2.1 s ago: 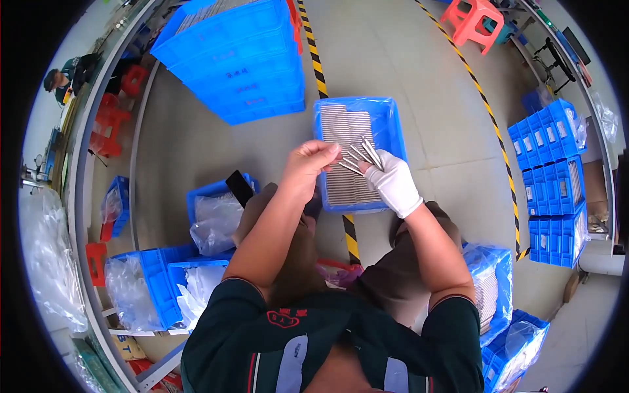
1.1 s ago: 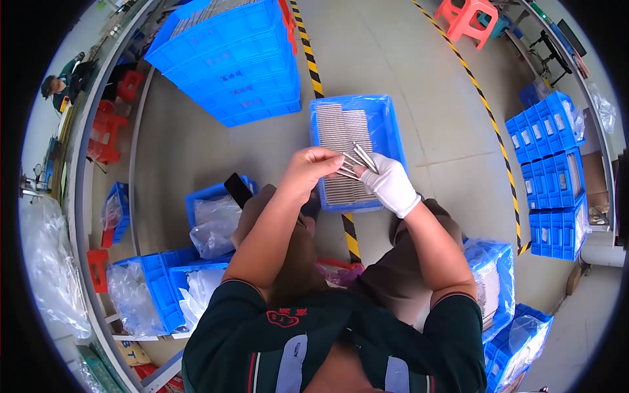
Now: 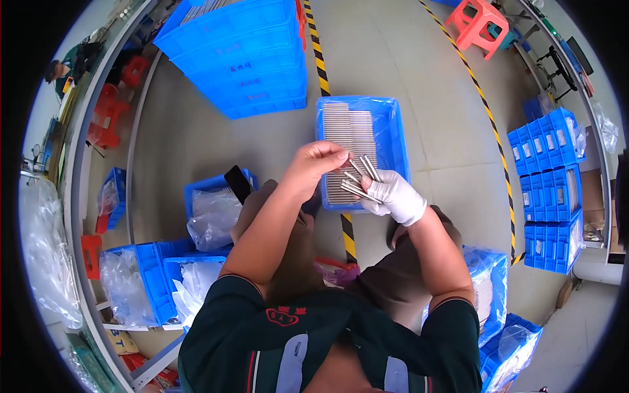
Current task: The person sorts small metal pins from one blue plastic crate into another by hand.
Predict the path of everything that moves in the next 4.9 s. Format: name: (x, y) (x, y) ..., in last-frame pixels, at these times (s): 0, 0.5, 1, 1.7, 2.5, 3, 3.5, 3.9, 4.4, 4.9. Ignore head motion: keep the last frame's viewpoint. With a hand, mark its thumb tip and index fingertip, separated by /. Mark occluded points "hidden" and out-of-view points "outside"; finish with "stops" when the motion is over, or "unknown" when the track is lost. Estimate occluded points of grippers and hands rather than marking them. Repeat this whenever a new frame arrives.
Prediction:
bunch of metal pins: (362, 179) (363, 183) (361, 186) (358, 186) (354, 189) (388, 146) (376, 157) (366, 166) (360, 175) (384, 161)
left hand: (342, 152)/(346, 151) (348, 168)/(351, 166) (352, 165)/(355, 165) (352, 172)/(355, 168) (353, 165)/(357, 164) (354, 148)/(365, 147) (370, 153)/(379, 152) (357, 132)/(352, 134) (354, 141)/(352, 144) (353, 144)/(359, 148)
right hand: (364, 176)/(358, 189) (367, 180)/(360, 198) (366, 180)/(357, 203) (361, 180)/(357, 200) (356, 185)/(355, 203) (374, 148)/(370, 155) (389, 130)/(381, 146) (374, 156)/(365, 164) (361, 181)/(354, 190) (383, 165)/(378, 166)

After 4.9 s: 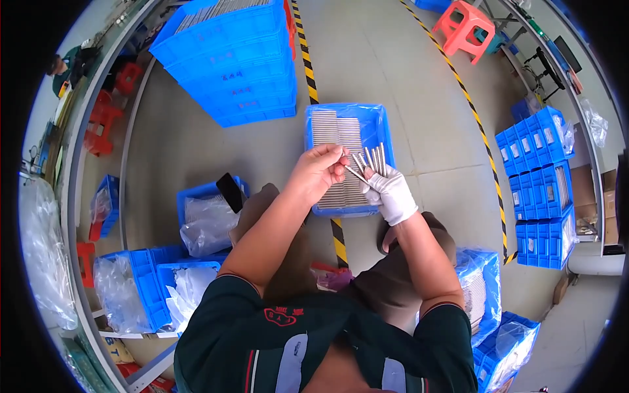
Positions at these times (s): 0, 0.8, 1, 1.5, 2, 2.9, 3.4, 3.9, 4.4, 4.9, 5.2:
bunch of metal pins: (370, 164) (373, 165) (373, 164) (370, 161) (362, 170) (359, 174) (357, 183) (355, 184) stops
left hand: (339, 148)/(345, 153) (345, 160)/(351, 162) (346, 161)/(352, 163) (345, 161)/(349, 165) (344, 163)/(345, 166) (345, 164)/(344, 167) (343, 167)/(343, 168) (340, 165)/(339, 167) (346, 173)/(345, 174) (345, 169)/(347, 171) (343, 165)/(345, 169)
right hand: (369, 168)/(363, 170) (370, 171)/(368, 167) (369, 170)/(368, 167) (367, 166)/(365, 162) (363, 176)/(361, 173) (358, 179)/(359, 177) (359, 179)/(359, 191) (358, 182)/(357, 194) (354, 182)/(356, 197) (351, 181)/(352, 192) (353, 180)/(352, 192)

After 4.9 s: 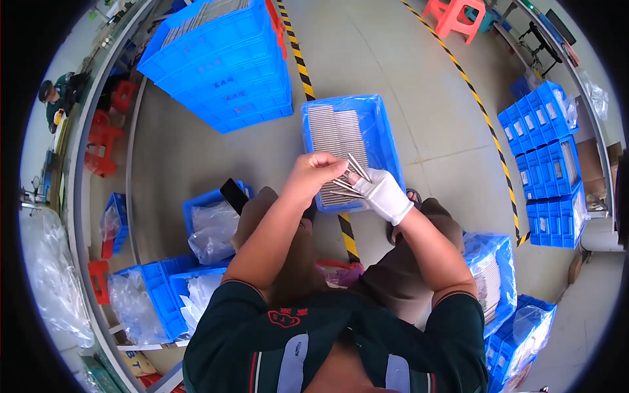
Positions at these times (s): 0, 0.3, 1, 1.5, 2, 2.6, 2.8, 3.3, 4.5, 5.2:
bunch of metal pins: (350, 179) (350, 178) (351, 182) (353, 181) (354, 183) (357, 183) (354, 182) (357, 188) (348, 195) (349, 191)
left hand: (343, 165)/(345, 167) (341, 160)/(343, 164) (341, 163)/(345, 165) (342, 164)/(349, 163) (347, 165)/(353, 166) (349, 172)/(351, 172) (345, 163)/(349, 167) (329, 154)/(334, 152) (339, 173)/(344, 168) (343, 160)/(346, 163)
right hand: (350, 176)/(353, 187) (352, 175)/(352, 187) (353, 177)/(353, 190) (356, 175)/(352, 180) (355, 176)/(351, 181) (355, 176)/(355, 187) (355, 178)/(355, 190) (356, 183)/(356, 197) (347, 196)/(351, 207) (348, 186)/(350, 198)

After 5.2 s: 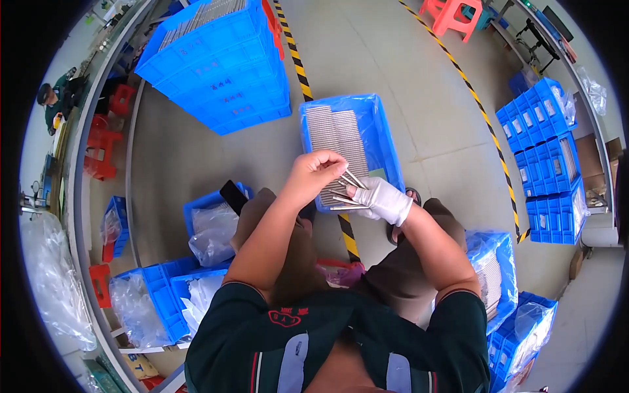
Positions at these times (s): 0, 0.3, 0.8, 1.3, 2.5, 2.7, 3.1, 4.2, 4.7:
bunch of metal pins: (349, 192) (352, 189) (365, 165) (372, 152) (349, 136) (347, 135) hidden hidden hidden
left hand: (342, 162)/(345, 164) (308, 140)/(316, 150) (371, 184)/(368, 185) (374, 201)/(370, 206) unknown
right hand: (348, 187)/(349, 199) (353, 189)/(350, 197) (352, 222)/(350, 214) (374, 157)/(374, 154) (353, 138)/(352, 136) (354, 135)/(353, 136) (360, 128)/(357, 128) (392, 133)/(390, 137) (516, 270)/(512, 269)

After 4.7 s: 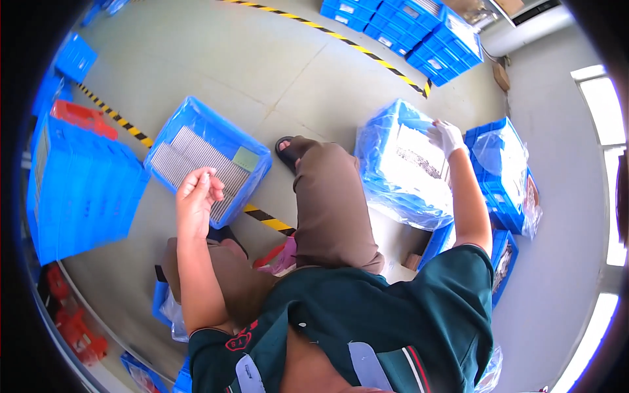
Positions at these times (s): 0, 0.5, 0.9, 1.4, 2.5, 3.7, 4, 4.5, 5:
bunch of metal pins: hidden hidden hidden hidden (371, 87) (184, 177) (183, 182) (185, 185) (187, 195)
left hand: (205, 174)/(214, 171) (192, 180)/(198, 180) (203, 178)/(211, 180) (201, 176)/(210, 178) (181, 167)/(191, 167) (172, 197)/(177, 192) (167, 196)/(172, 191) (154, 197)/(160, 194) (171, 201)/(176, 196)
right hand: (435, 120)/(432, 122) (379, 131)/(388, 130) (391, 132)/(399, 136) (403, 136)/(407, 138) (368, 91)/(367, 99) (189, 181)/(194, 176) (189, 186)/(192, 179) (188, 188)/(197, 188) (185, 195)/(193, 200)

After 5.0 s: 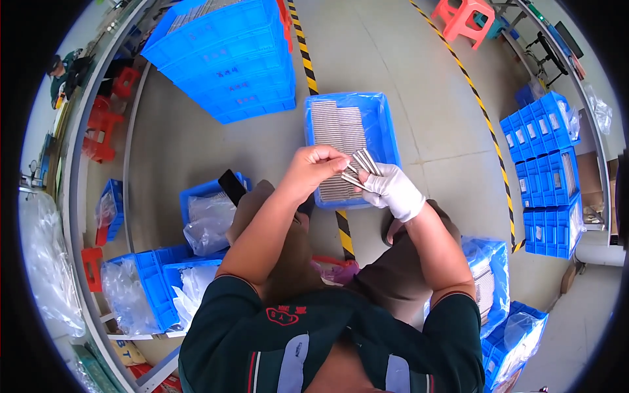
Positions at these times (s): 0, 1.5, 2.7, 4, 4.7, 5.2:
bunch of metal pins: (360, 171) (349, 186) (369, 151) (348, 174) (374, 151) (371, 155)
left hand: (344, 160)/(348, 161) (344, 164)/(344, 167) (322, 132)/(331, 137) (360, 149)/(354, 151) (340, 137)/(347, 149) (345, 144)/(351, 152)
right hand: (361, 170)/(357, 179) (350, 178)/(350, 200) (370, 158)/(361, 176) (343, 182)/(336, 187) (370, 158)/(365, 159) (370, 162)/(368, 162)

